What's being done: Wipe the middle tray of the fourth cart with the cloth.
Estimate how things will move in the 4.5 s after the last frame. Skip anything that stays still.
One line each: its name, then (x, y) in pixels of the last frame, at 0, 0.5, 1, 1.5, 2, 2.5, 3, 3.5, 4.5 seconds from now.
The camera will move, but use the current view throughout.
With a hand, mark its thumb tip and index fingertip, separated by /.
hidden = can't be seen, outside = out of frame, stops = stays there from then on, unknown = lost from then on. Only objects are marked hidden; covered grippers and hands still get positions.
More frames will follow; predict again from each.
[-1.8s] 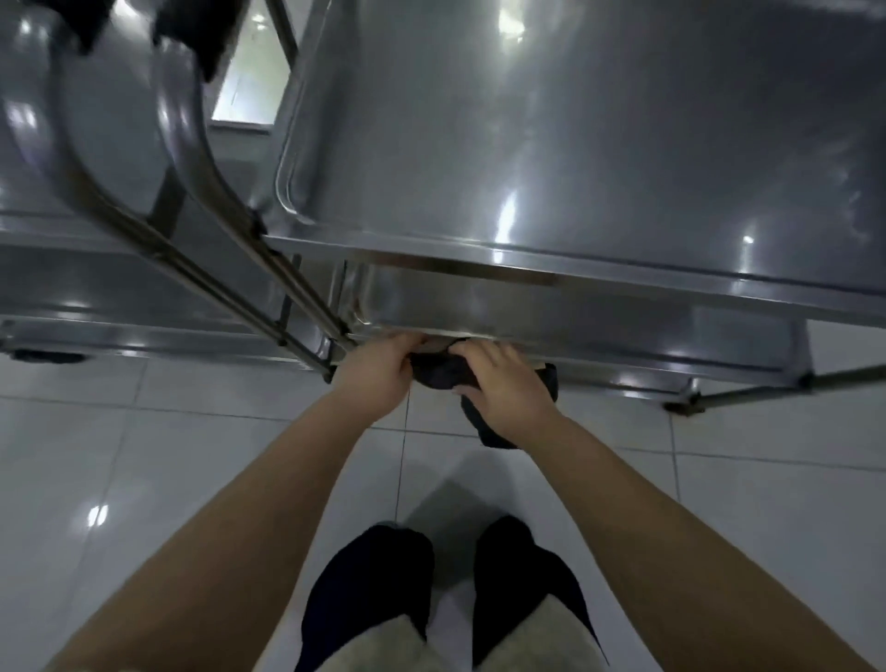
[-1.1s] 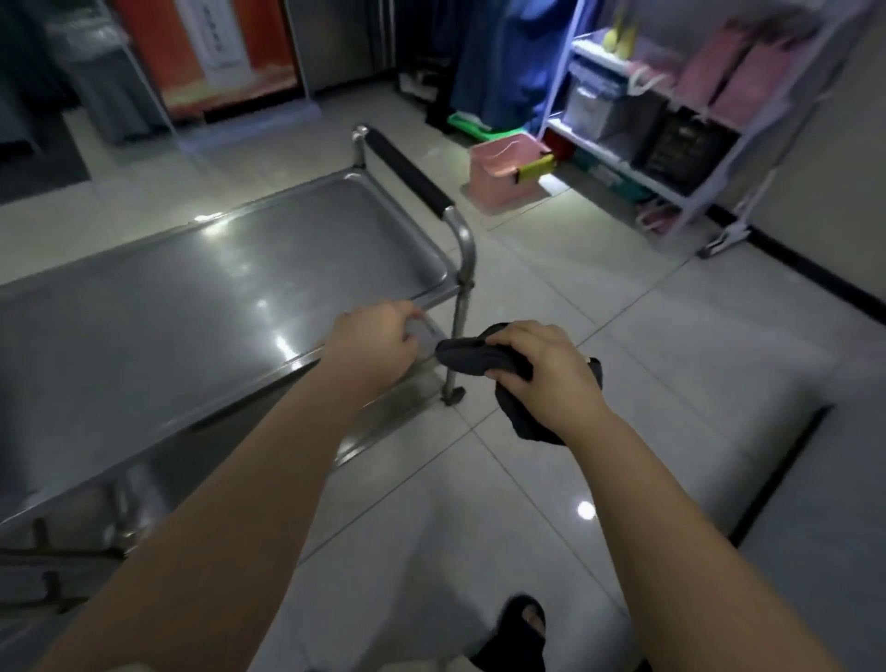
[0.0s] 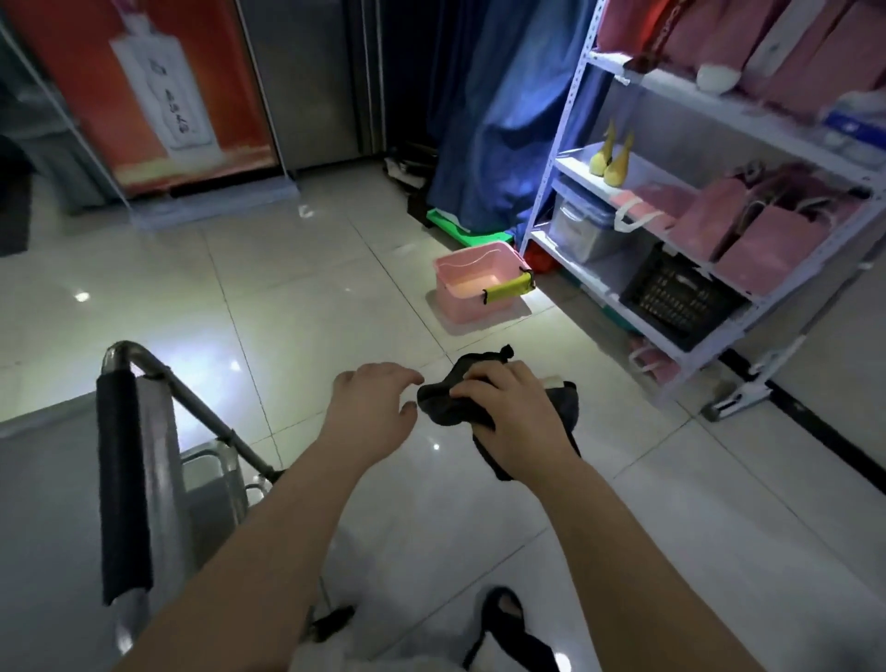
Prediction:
dark cloth with yellow stripe: (491, 405) (369, 223) (195, 145) outside outside outside outside outside outside
left hand: (410, 398)/(420, 373) (290, 260)/(276, 255) (130, 175)/(116, 171) outside outside outside outside outside outside
right hand: (475, 423)/(460, 394) (359, 228)/(342, 217) (187, 148)/(165, 139) outside outside outside outside outside outside

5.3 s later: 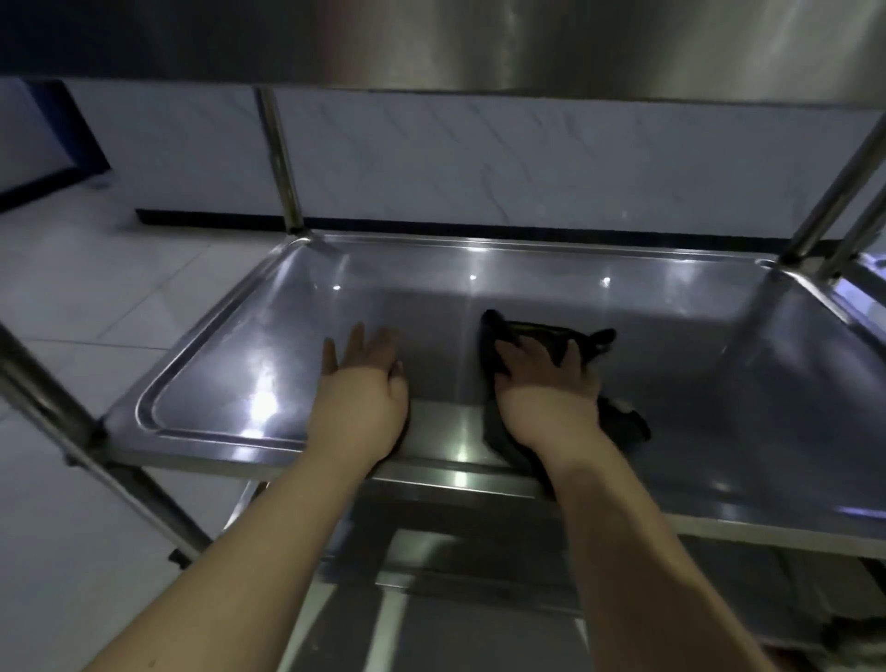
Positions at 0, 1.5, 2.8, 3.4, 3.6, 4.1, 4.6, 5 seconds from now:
dark cloth with yellow stripe: (551, 381) (367, 326) (438, 597) outside (714, 644) (746, 564) (650, 529) (752, 553)
left hand: (393, 364)/(401, 335) (221, 340)/(228, 313) (364, 617)/(383, 577) (583, 622)/(585, 587) (624, 616)/(631, 577) (664, 560)/(653, 512) (653, 551)/(637, 504) (614, 552)/(602, 507)
right hand: (501, 367)/(497, 335) (330, 313)/(328, 297) (435, 633)/(404, 621) (675, 668)/(654, 623) (705, 640)/(691, 599) (715, 559)/(718, 525) (638, 550)/(631, 512) (727, 548)/(726, 518)

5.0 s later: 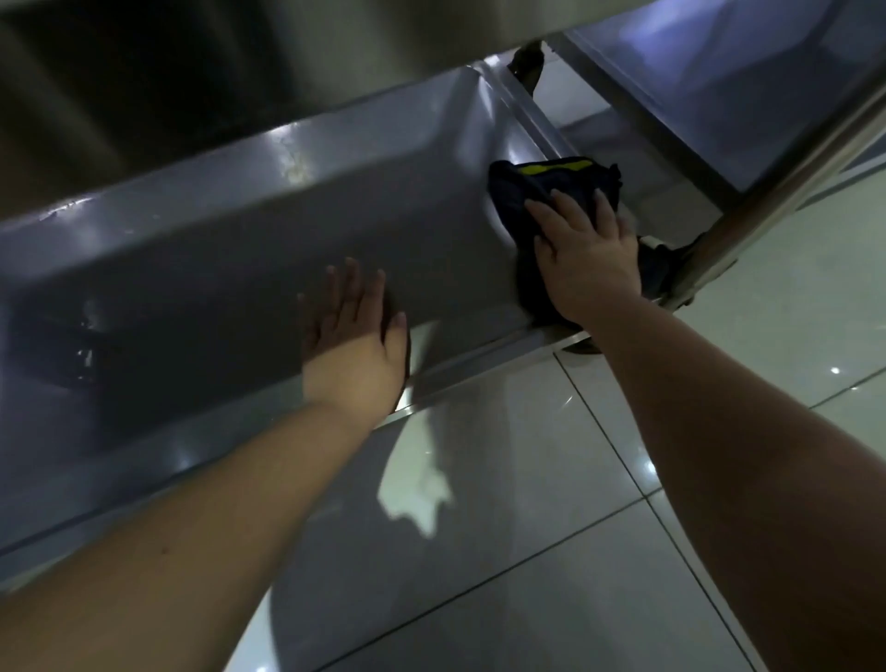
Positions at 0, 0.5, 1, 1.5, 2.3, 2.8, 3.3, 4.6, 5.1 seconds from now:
dark cloth with yellow stripe: (568, 224) (433, 266) (575, 209) (384, 282) (294, 302) (257, 302) (250, 368) outside (11, 451)
left hand: (396, 314)/(371, 266) (340, 332)/(306, 286) (325, 327)/(291, 289) (318, 325)/(288, 290) (99, 411)/(75, 365) (74, 418)/(20, 380) (100, 419)/(74, 386) outside outside
right hand: (538, 234)/(533, 197) (397, 288)/(382, 246) (538, 216)/(536, 188) (340, 308)/(331, 262) (251, 324)/(245, 280) (235, 322)/(224, 288) (215, 412)/(202, 361) outside (16, 490)/(11, 468)

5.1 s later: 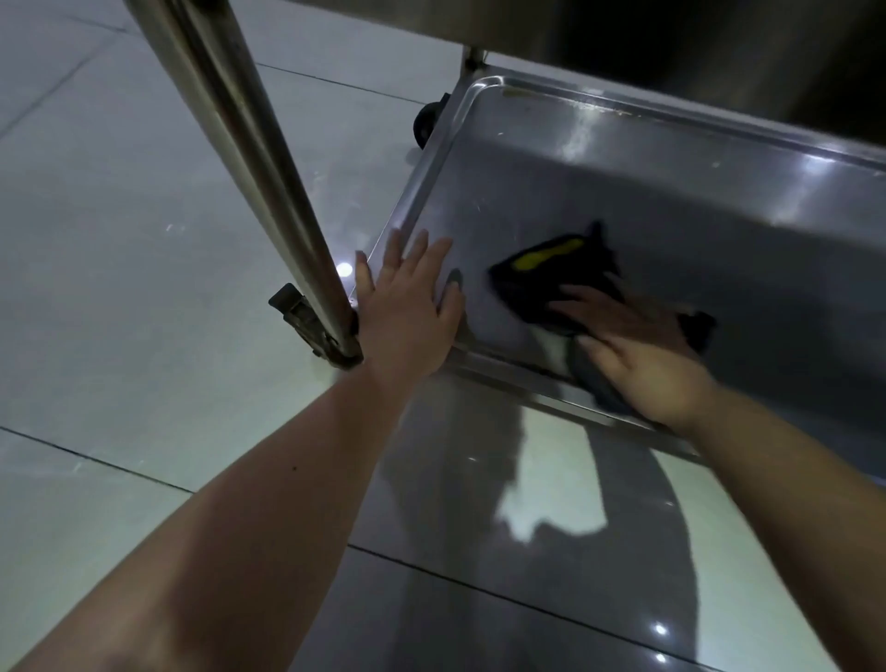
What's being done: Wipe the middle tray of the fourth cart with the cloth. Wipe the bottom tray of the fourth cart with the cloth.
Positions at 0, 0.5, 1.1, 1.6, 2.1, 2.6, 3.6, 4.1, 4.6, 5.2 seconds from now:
dark cloth with yellow stripe: (588, 302) (633, 281) (572, 356) (630, 435) (379, 537) hidden hidden hidden hidden hidden
left hand: (450, 276)/(446, 235) (440, 343)/(431, 305) (442, 345)/(438, 314) (485, 421)/(463, 360) outside/(173, 563) unknown
right hand: (580, 335)/(553, 307) (581, 281)/(588, 240) (545, 402)/(539, 366) (589, 469)/(566, 409) (387, 627)/(304, 564) unknown

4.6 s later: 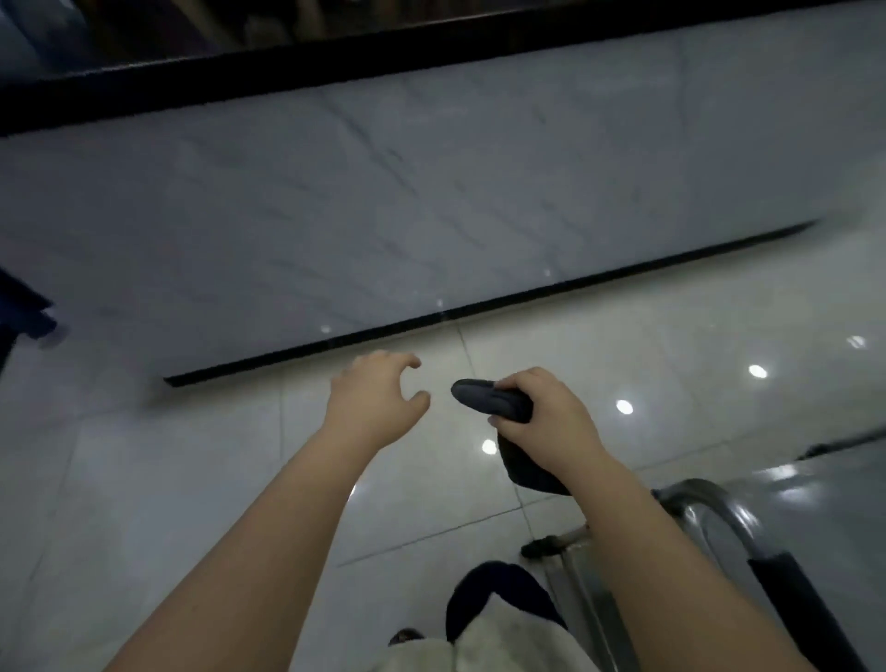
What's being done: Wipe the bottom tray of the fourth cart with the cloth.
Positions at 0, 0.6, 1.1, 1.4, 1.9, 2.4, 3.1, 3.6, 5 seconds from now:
dark cloth with yellow stripe: (515, 427) (723, 246) (794, 280) (839, 298) (815, 352) (676, 498) (675, 528) (609, 548) (615, 554)
left hand: (428, 386)/(419, 355) (678, 218)/(691, 206) (793, 230)/(814, 234) (864, 260)/outside (862, 341)/outside (723, 487)/(736, 507) (704, 525)/(716, 544) (674, 535)/(683, 552) (688, 542)/(697, 559)
right hand: (493, 419)/(494, 390) (710, 233)/(727, 222) (802, 272)/(824, 276) (846, 293)/(871, 302) (823, 355)/(842, 368) (681, 502)/(686, 512) (685, 539)/(690, 549) (617, 550)/(615, 571) (629, 554)/(629, 576)

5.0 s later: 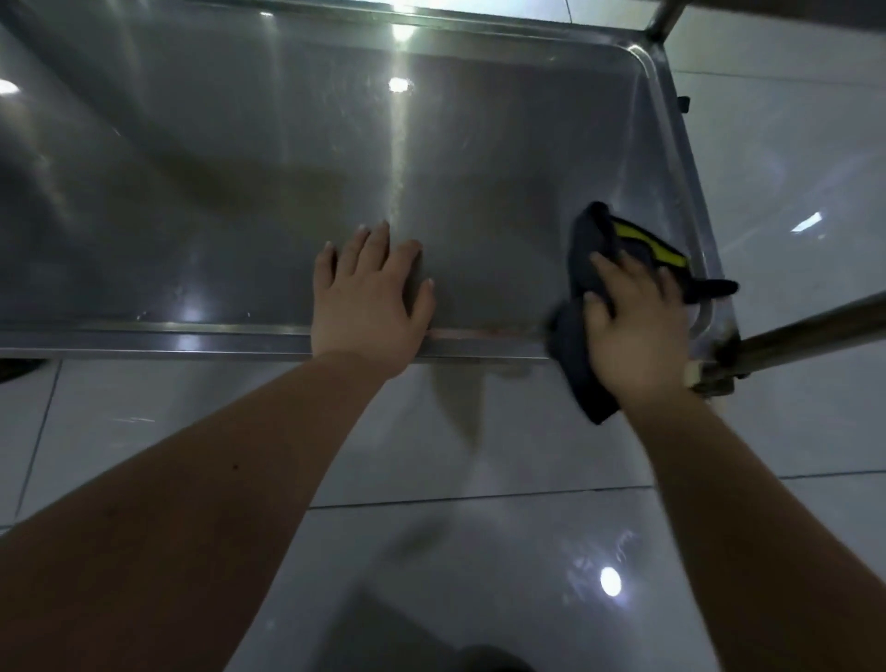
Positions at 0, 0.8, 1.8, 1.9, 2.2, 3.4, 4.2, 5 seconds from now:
dark cloth with yellow stripe: (620, 305) (575, 270) (582, 272) (533, 272) (278, 293) (246, 245) outside (86, 171)
left hand: (422, 281)/(410, 250) (236, 263)/(230, 228) (215, 257)/(214, 231) (208, 258)/(211, 231) (194, 248)/(194, 217) outside outside outside
right hand: (592, 293)/(593, 262) (546, 253)/(555, 212) (556, 262)/(572, 232) (502, 255)/(518, 220) (228, 296)/(216, 244) (208, 242)/(218, 211) outside (34, 165)/(30, 124)

